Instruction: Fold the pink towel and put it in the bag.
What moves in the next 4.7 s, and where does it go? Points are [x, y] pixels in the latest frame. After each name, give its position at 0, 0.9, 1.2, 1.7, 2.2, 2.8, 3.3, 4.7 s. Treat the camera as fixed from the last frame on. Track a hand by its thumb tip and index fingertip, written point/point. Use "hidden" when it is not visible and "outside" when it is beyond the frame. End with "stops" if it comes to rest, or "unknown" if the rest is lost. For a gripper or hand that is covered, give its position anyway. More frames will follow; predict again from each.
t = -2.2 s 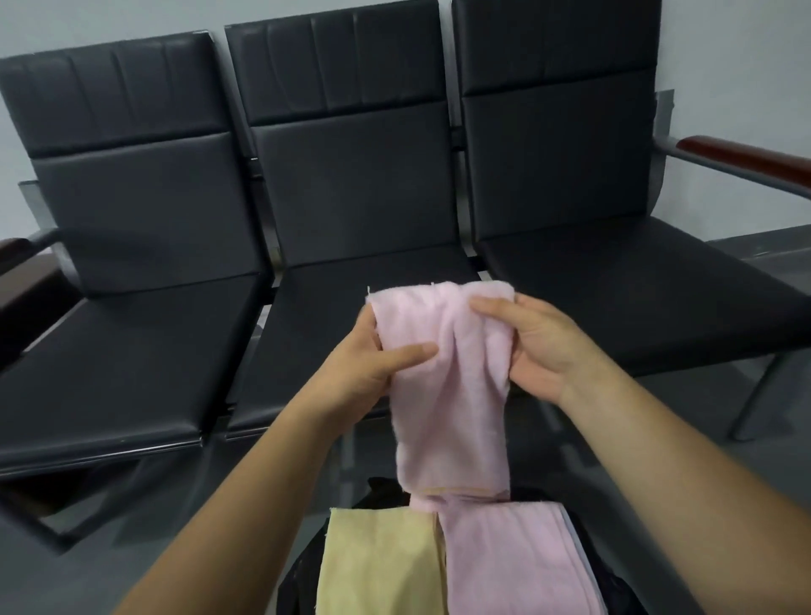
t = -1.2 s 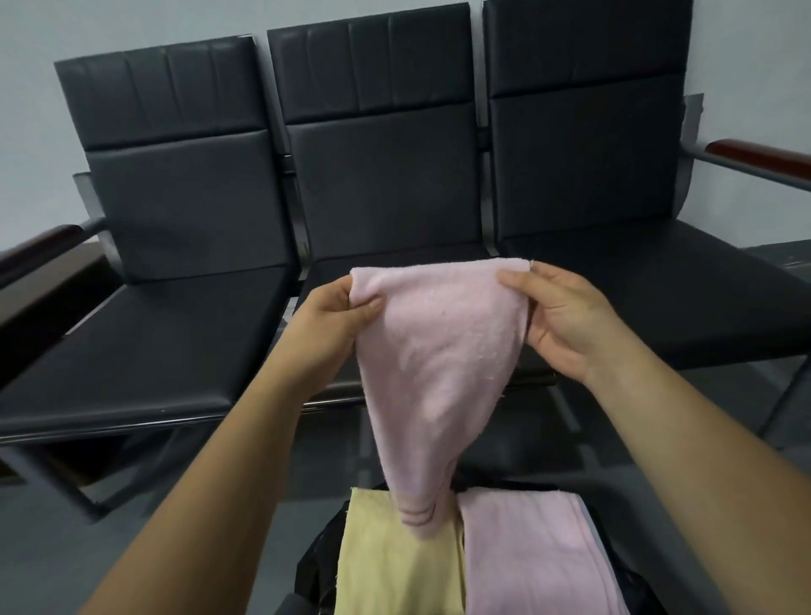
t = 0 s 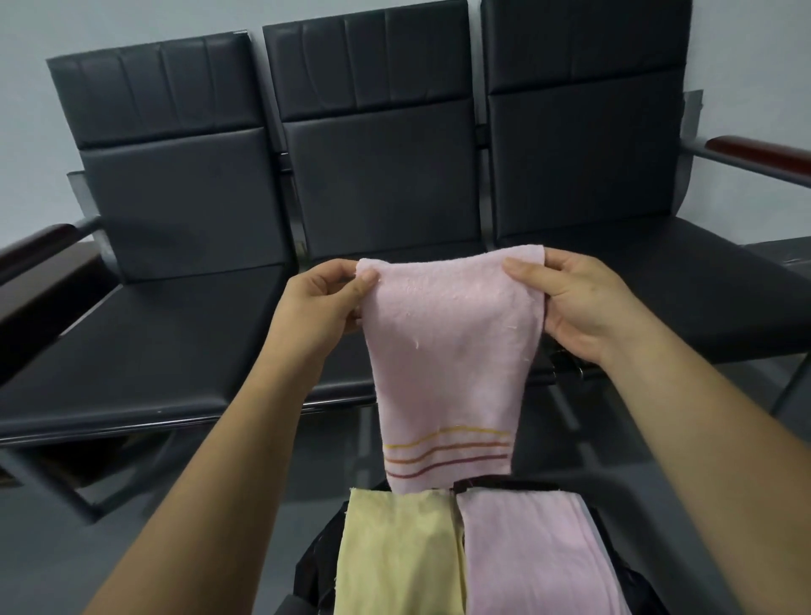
pink towel with orange and red stripes: [450, 361] [456, 340] [458, 359] [457, 357] [445, 354] [436, 356] [434, 364] [401, 563]
left hand: [370, 273]/[381, 278] [379, 265]/[383, 263] [420, 284]/[422, 237] [435, 313]/[444, 308] [402, 323]/[406, 306] [378, 316]/[379, 300] [368, 306]/[373, 294] [364, 550]/[345, 509]
right hand: [510, 265]/[499, 261] [515, 252]/[514, 244] [439, 308]/[453, 236] [479, 266]/[480, 265] [479, 294]/[481, 269] [477, 342]/[467, 304] [481, 319]/[479, 313] [440, 513]/[446, 485]

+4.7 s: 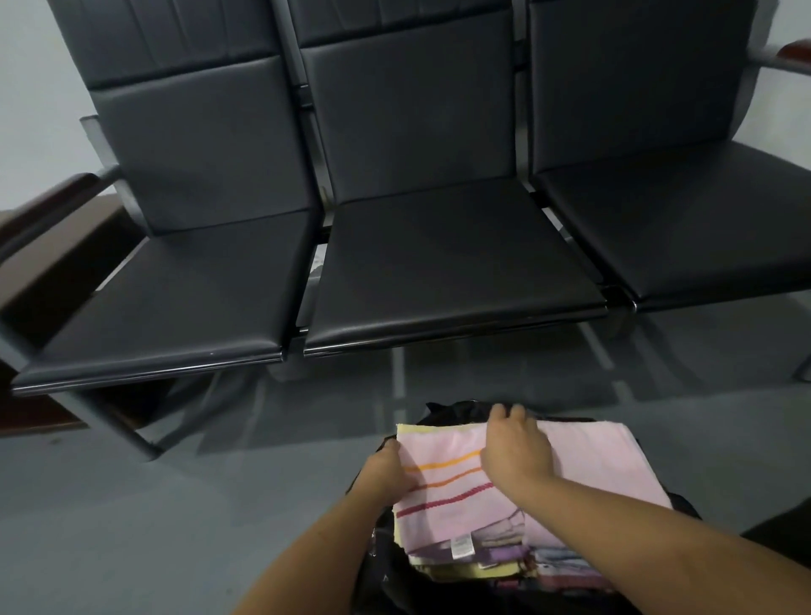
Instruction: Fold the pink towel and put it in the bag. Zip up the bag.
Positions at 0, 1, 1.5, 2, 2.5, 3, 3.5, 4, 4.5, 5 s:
pink towel with orange and red stripes: [454, 487] [462, 523] stops
black duffel bag with gray straps: [520, 533] [507, 521] [506, 513] [521, 520] [531, 514] [544, 529] [543, 555] [541, 574] [525, 548] [531, 548]
left hand: [418, 476]/[395, 442] [400, 446]/[398, 443] [420, 431]/[410, 401] [428, 398]/[439, 387] [479, 359]/[470, 369] [523, 392]/[504, 391] [488, 446]/[479, 439] [481, 507]/[469, 497] [488, 595]/[482, 570] [482, 589]/[481, 596]
right hand: [492, 442]/[497, 417] [451, 473]/[459, 442] [452, 481]/[459, 447] [467, 476]/[483, 427] [474, 489]/[490, 447] [482, 493]/[520, 442] [500, 488]/[526, 455] [536, 592]/[501, 510] [513, 535]/[488, 490] [515, 530]/[487, 490]

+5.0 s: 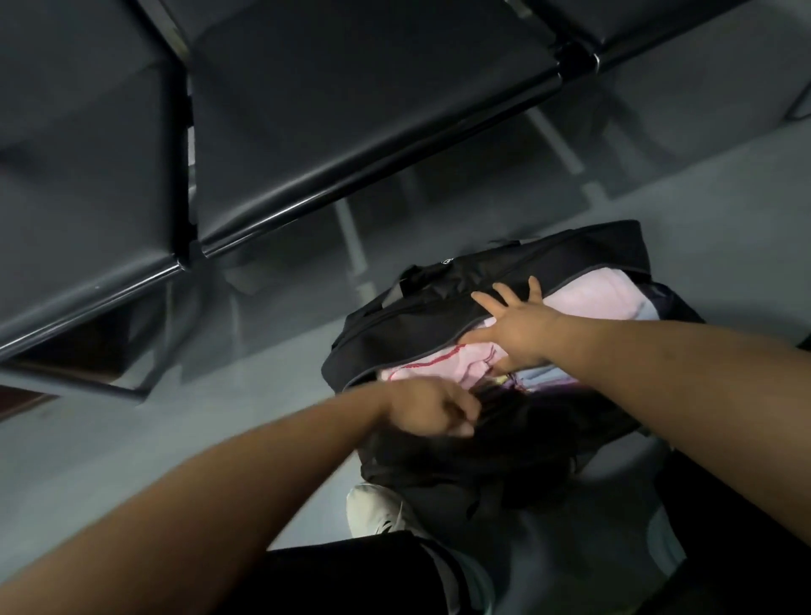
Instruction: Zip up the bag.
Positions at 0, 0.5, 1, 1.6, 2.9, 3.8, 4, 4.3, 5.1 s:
black duffel bag with gray straps: [501, 380] [497, 376] [511, 365] [513, 356] [505, 346] [499, 345] [500, 339] [498, 341] [528, 322]
left hand: [462, 426]/[461, 433] [403, 310]/[405, 319] [481, 308]/[480, 306] [529, 301]/[528, 307] [558, 244]/[544, 261] [612, 239]/[589, 256] [628, 243]/[611, 252] [602, 250]/[588, 257] [659, 228]/[655, 232]
right hand: [492, 364]/[460, 336] [498, 322]/[501, 326] [592, 323]/[593, 316] [640, 297]/[637, 292] [563, 242]/[567, 242] [656, 253]/[640, 253] [651, 254]/[644, 252] [657, 275]/[656, 271] [671, 233]/[654, 228]

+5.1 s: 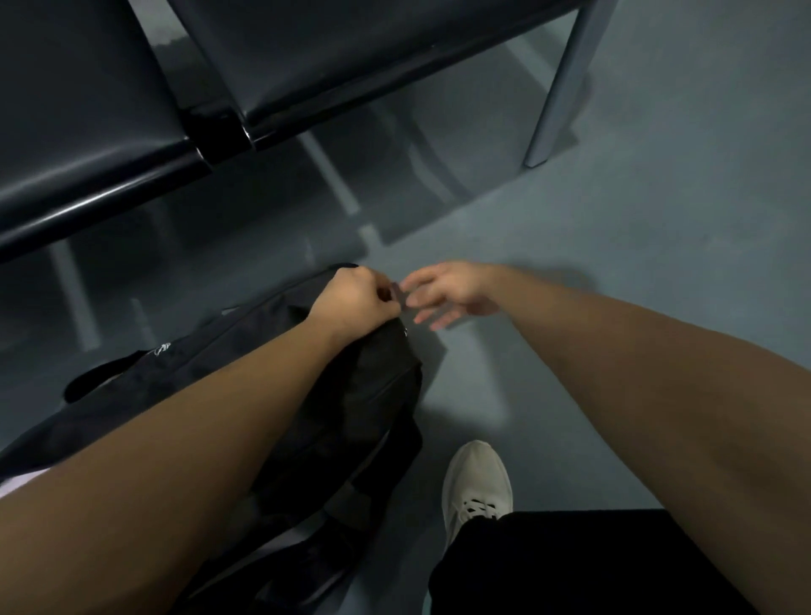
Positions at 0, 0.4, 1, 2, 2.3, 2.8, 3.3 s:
black duffel bag with gray straps: [247, 444] [242, 439] [219, 483] [161, 525] [142, 537] [123, 550] [128, 532]
left hand: [392, 306]/[390, 309] [378, 304]/[379, 301] [256, 329]/[240, 327] [29, 425]/outside outside outside outside
right hand: [410, 305]/[399, 296] [394, 332]/[380, 314] [398, 316]/[399, 312] [282, 324]/[292, 315] [189, 371]/[187, 342] outside outside

